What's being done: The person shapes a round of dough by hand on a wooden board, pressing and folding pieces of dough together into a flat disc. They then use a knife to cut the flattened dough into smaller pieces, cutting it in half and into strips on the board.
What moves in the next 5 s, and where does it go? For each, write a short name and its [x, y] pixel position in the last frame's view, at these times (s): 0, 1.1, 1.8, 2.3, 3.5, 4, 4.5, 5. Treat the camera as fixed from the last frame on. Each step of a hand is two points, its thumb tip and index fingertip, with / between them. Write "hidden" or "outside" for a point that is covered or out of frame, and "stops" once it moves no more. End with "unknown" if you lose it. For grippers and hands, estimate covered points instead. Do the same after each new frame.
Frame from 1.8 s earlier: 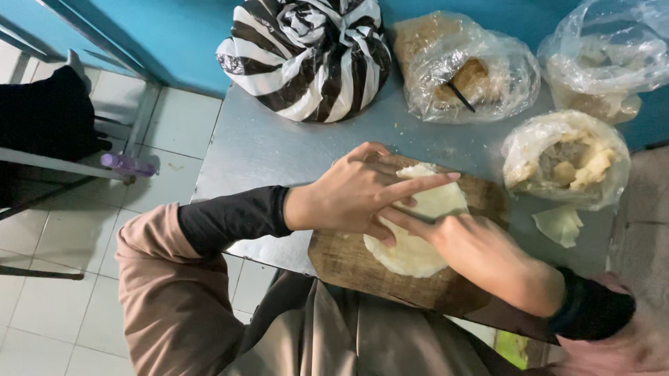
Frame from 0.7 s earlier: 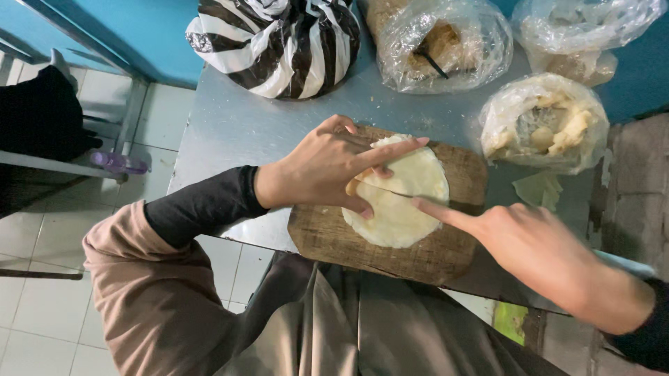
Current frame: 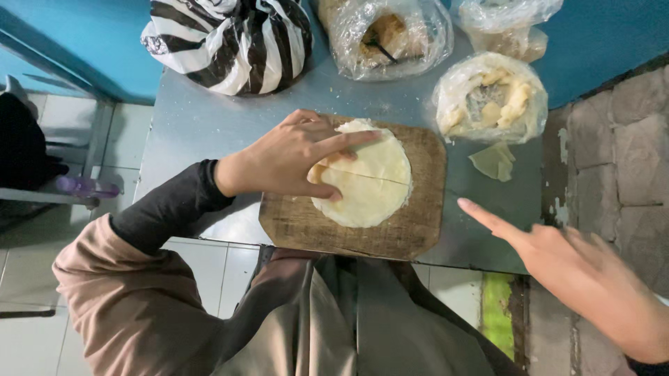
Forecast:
white-handled kitchen knife: [483, 215] [456, 166] [458, 193] [458, 193] [464, 193] [379, 166] [372, 164] [370, 152]
left hand: [339, 200]/[377, 130] [362, 150]/[358, 134] [362, 153]/[361, 107] [358, 153]/[363, 94] [339, 185]/[334, 92] [336, 188]/[324, 85] stops
right hand: [552, 243]/[474, 205] [460, 180]/[471, 155] [383, 147]/[380, 137] [382, 148]/[389, 131] [464, 205]/[465, 180] [432, 190]/[368, 161] [425, 181]/[359, 157] [428, 160]/[361, 154]

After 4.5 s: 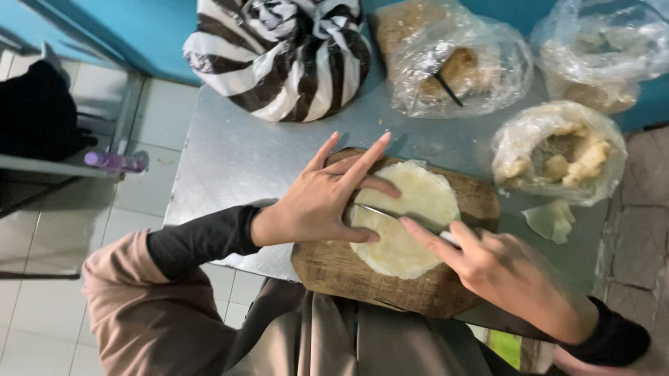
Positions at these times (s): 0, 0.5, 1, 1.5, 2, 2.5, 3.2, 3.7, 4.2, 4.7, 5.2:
white-handled kitchen knife: [423, 227] [428, 227] [457, 246] [480, 264] [518, 279] [558, 300] [427, 258] [425, 257] stops
left hand: [375, 243]/[380, 136] [377, 243]/[384, 135] [376, 243]/[382, 138] [375, 245]/[383, 142] [374, 245]/[383, 143] [376, 249]/[392, 151] [413, 204]/[413, 159] [416, 202]/[427, 164] [412, 201]/[403, 164] [425, 203]/[426, 167] [423, 201]/[426, 165]
right hand: [478, 248]/[408, 213] [490, 236]/[417, 225] [544, 285]/[459, 241] [565, 312]/[484, 254] [589, 336]/[513, 268] [628, 359]/[550, 294] [450, 279]/[405, 245] [447, 279]/[402, 250] stops

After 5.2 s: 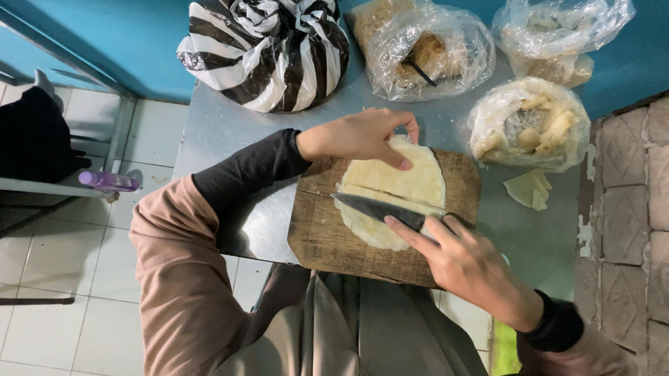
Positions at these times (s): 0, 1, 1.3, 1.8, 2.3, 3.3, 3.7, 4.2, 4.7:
white-handled kitchen knife: [411, 218] [416, 199] [415, 198] [404, 194] [414, 194] [436, 203] [457, 212] [484, 219] [530, 227]
right hand: [434, 244]/[390, 217] [464, 220]/[399, 190] [456, 206]/[395, 187] [451, 209]/[391, 180] [454, 215]/[386, 183] [496, 211]/[426, 202] [536, 239]/[451, 203] [567, 249]/[475, 210] [621, 255]/[524, 210]

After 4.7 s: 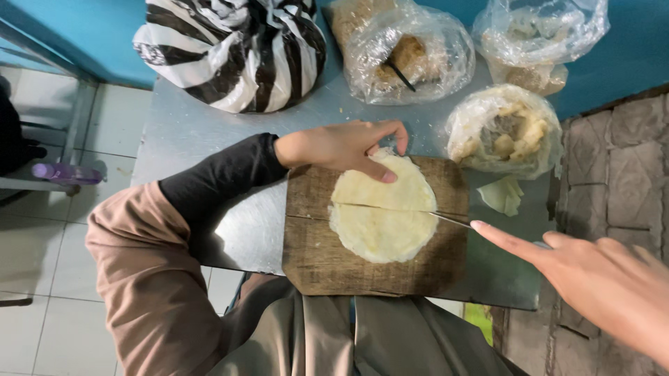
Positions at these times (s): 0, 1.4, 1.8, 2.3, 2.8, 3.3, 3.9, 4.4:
white-handled kitchen knife: [500, 234] [395, 258] [454, 209] [451, 211] [463, 218] [520, 245] [435, 272] [433, 272]
flat pale dough sheets: [383, 207] [384, 205] [384, 209] [387, 208] [387, 208] [387, 208] [391, 212] [390, 195]
left hand: [393, 184]/[398, 150] [396, 178]/[408, 155] [390, 178]/[410, 178] [385, 178]/[408, 179] [384, 176]/[407, 181] [385, 177]/[407, 184] [392, 175]/[414, 178] [396, 158]/[413, 163]
right hand: [582, 263]/[495, 217] [398, 271]/[375, 231] [463, 224]/[455, 205] [470, 230]/[451, 213] [484, 237]/[460, 213] [555, 271]/[536, 235] [415, 277]/[407, 229] [414, 276]/[400, 221]

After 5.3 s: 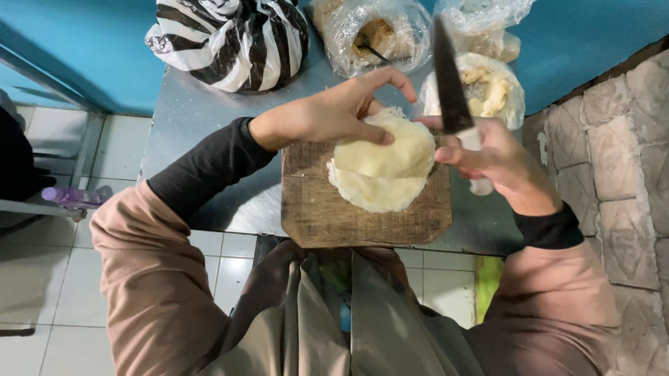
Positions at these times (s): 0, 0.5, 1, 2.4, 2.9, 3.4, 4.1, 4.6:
white-handled kitchen knife: [458, 113] [439, 127] [432, 143] [417, 145] [415, 151] [392, 166] [367, 192] [464, 222]
flat pale dough sheets: [383, 159] [381, 163] [383, 176] [383, 179] [382, 183] [351, 165] [337, 172] [342, 170]
left hand: [389, 144]/[410, 104] [368, 168]/[378, 136] [356, 176]/[365, 154] [361, 185]/[352, 151] [359, 184]/[353, 159] [333, 143]/[329, 120] [342, 137]/[340, 95] [312, 256]/[288, 168]
right hand: [442, 159]/[426, 129] [412, 162]/[420, 155] [422, 166]/[419, 155] [411, 177]/[411, 158] [410, 182]/[420, 167] [376, 192]/[381, 169] [350, 210]/[368, 180] [446, 251]/[470, 188]

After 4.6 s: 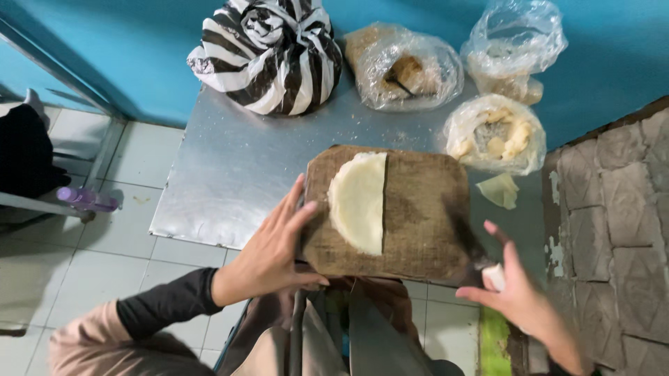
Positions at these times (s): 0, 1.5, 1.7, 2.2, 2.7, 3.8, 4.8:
white-handled kitchen knife: [481, 261] [419, 160] [415, 162] [401, 191] [392, 189] [391, 189] [394, 198]
left hand: [327, 286]/[312, 195] [343, 241]/[370, 184] [355, 230]/[372, 186] [351, 214]/[342, 114] [350, 209]/[347, 114] [348, 210]/[348, 119] [362, 203]/[370, 155]
right hand: [461, 290]/[489, 226] [423, 165]/[411, 168] [419, 176]/[409, 171] [424, 210]/[413, 186] [415, 214]/[395, 184] [439, 200]/[396, 176] [439, 211]/[393, 187]

